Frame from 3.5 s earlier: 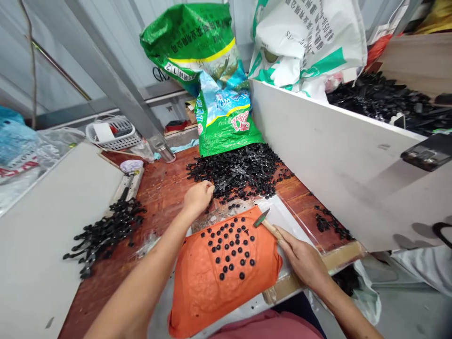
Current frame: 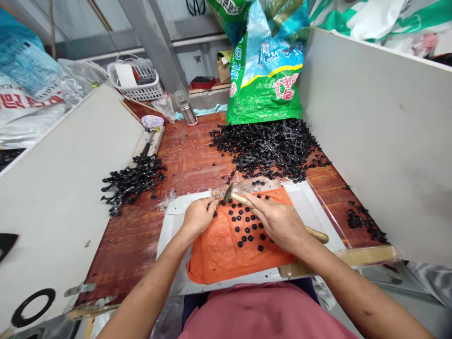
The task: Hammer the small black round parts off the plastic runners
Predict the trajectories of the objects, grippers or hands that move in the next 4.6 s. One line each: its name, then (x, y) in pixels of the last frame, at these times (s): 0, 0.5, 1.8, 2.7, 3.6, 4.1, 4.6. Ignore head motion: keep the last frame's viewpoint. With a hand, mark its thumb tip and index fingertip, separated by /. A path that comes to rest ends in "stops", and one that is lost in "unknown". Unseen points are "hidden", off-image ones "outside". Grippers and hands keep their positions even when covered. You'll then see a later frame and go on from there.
wooden-handled hammer: (249, 202) (242, 203) (242, 214) (301, 216) (252, 202) (254, 189) (255, 199)
black plastic runner: (215, 207) (215, 210) (227, 219) (222, 211) (221, 215) (221, 214) (235, 221)
left hand: (215, 203)/(213, 213) (215, 203)/(212, 214) (225, 210)/(229, 210) (223, 201)/(218, 213) (224, 203)/(221, 215) (225, 204)/(221, 214) (218, 216)/(215, 203)
right hand: (256, 209)/(246, 193) (254, 210)/(240, 195) (235, 232)/(237, 229) (296, 223)/(293, 219) (258, 207)/(249, 192) (256, 196)/(249, 186) (248, 214)/(252, 215)

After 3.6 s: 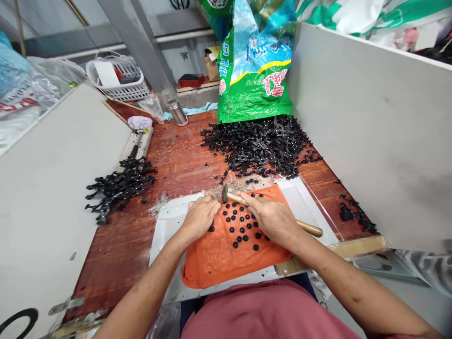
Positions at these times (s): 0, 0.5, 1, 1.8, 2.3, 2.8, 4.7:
wooden-handled hammer: (246, 202) (247, 188) (248, 199) (284, 221) (282, 222) (254, 210) hidden
black plastic runner: (215, 217) (214, 216) (228, 223) (219, 226) (222, 224) (221, 224) hidden
left hand: (218, 205)/(215, 216) (219, 205)/(215, 216) (211, 219)/(208, 206) (215, 217)/(215, 218) (220, 215)/(219, 218) (220, 216)/(220, 216) (108, 163)/(106, 161)
right hand: (252, 207)/(243, 192) (249, 196)/(241, 186) (242, 215)/(246, 216) (280, 231)/(277, 229) (281, 233)/(275, 226) (261, 220)/(248, 202) unknown

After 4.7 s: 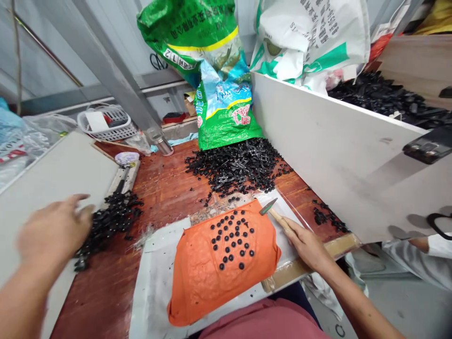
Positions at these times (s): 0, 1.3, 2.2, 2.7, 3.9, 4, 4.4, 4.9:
wooden-handled hammer: hidden (281, 222) (220, 273) (233, 312) (269, 288) (270, 289) (269, 288) (261, 285)
black plastic runner: hidden (191, 240) (219, 299) outside (216, 286) stops
left hand: (92, 201)/(90, 199) (197, 228)/(202, 231) (221, 309)/(227, 308) (226, 326)/(240, 336) (213, 276)/(211, 292) (214, 276)/(211, 293) (213, 275)/(211, 289) (213, 275)/(211, 288)

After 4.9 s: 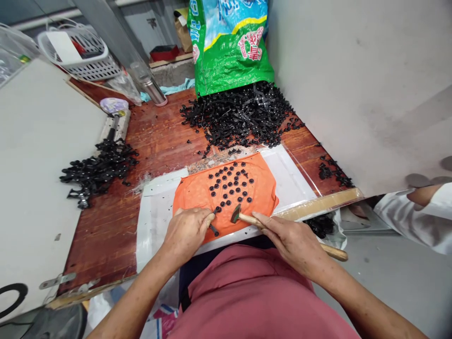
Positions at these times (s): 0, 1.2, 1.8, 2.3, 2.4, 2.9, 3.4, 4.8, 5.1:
wooden-handled hammer: (257, 223) (265, 200) (279, 200) (277, 200) (277, 199) (242, 191) (233, 197) (253, 184) (279, 187)
black plastic runner: (213, 224) (193, 203) (202, 193) (202, 193) (203, 194) (203, 193) (202, 194) (194, 200) (196, 200)
left hand: (210, 215)/(208, 226) (193, 207)/(198, 198) (203, 195)/(204, 203) (204, 196)/(206, 199) (204, 196)/(205, 199) (204, 196)/(202, 201) (203, 197)/(203, 200) (195, 198)/(202, 193) (196, 182)/(198, 189)
right hand: (266, 228)/(248, 213) (272, 210)/(261, 190) (284, 208)/(278, 191) (283, 208)/(275, 191) (283, 208)/(276, 191) (248, 198)/(235, 182) (242, 201)/(229, 187) (245, 196)/(242, 191) (272, 197)/(268, 192)

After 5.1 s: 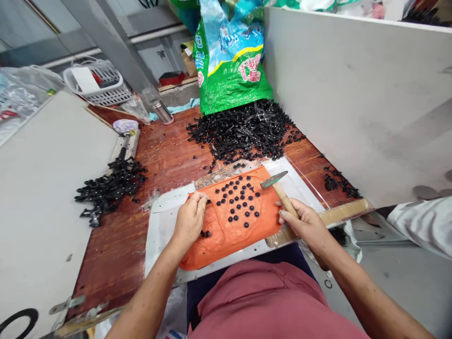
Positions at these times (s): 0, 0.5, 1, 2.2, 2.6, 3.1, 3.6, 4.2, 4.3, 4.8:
wooden-handled hammer: (286, 201) (283, 205) (282, 206) (280, 206) (280, 207) (280, 207) (280, 208) (278, 207) (275, 206) (244, 199)
black plastic runner: (205, 217) (213, 213) (212, 212) (204, 215) (202, 215) (214, 215) stops
right hand: (280, 212)/(275, 206) (277, 215)/(273, 210) (277, 215)/(276, 215) (276, 216)/(273, 214) (276, 217)/(273, 214) (276, 217)/(273, 214) (276, 217)/(273, 214) (279, 213)/(277, 222) (277, 213)/(270, 214) (249, 208)/(238, 192)

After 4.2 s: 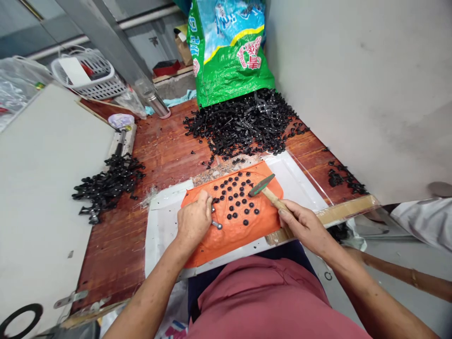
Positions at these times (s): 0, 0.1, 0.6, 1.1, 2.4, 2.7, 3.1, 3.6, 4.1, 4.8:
wooden-handled hammer: (279, 204) (276, 204) (243, 197) (238, 200) (285, 193) (285, 193) (292, 177) (252, 188) (249, 192) (241, 205)
black plastic runner: hidden hidden hidden hidden (218, 146) (207, 147) (221, 178) (227, 219) (221, 211) (208, 206)
left hand: (209, 199)/(208, 203) (208, 200)/(207, 203) (207, 196)/(207, 198) (207, 197)/(207, 200) (217, 147)/(218, 145) (210, 141)/(210, 142) (216, 175)/(222, 176) (224, 206)/(222, 206) (214, 204)/(209, 189) (206, 194)/(205, 199)
right hand: (280, 212)/(278, 220) (278, 211)/(271, 212) (249, 206)/(236, 189) (246, 209)/(232, 193) (291, 199)/(282, 186) (290, 200)/(281, 187) (287, 186)/(279, 183) (247, 207)/(246, 204) (237, 212)/(241, 208) (240, 219)/(243, 220)

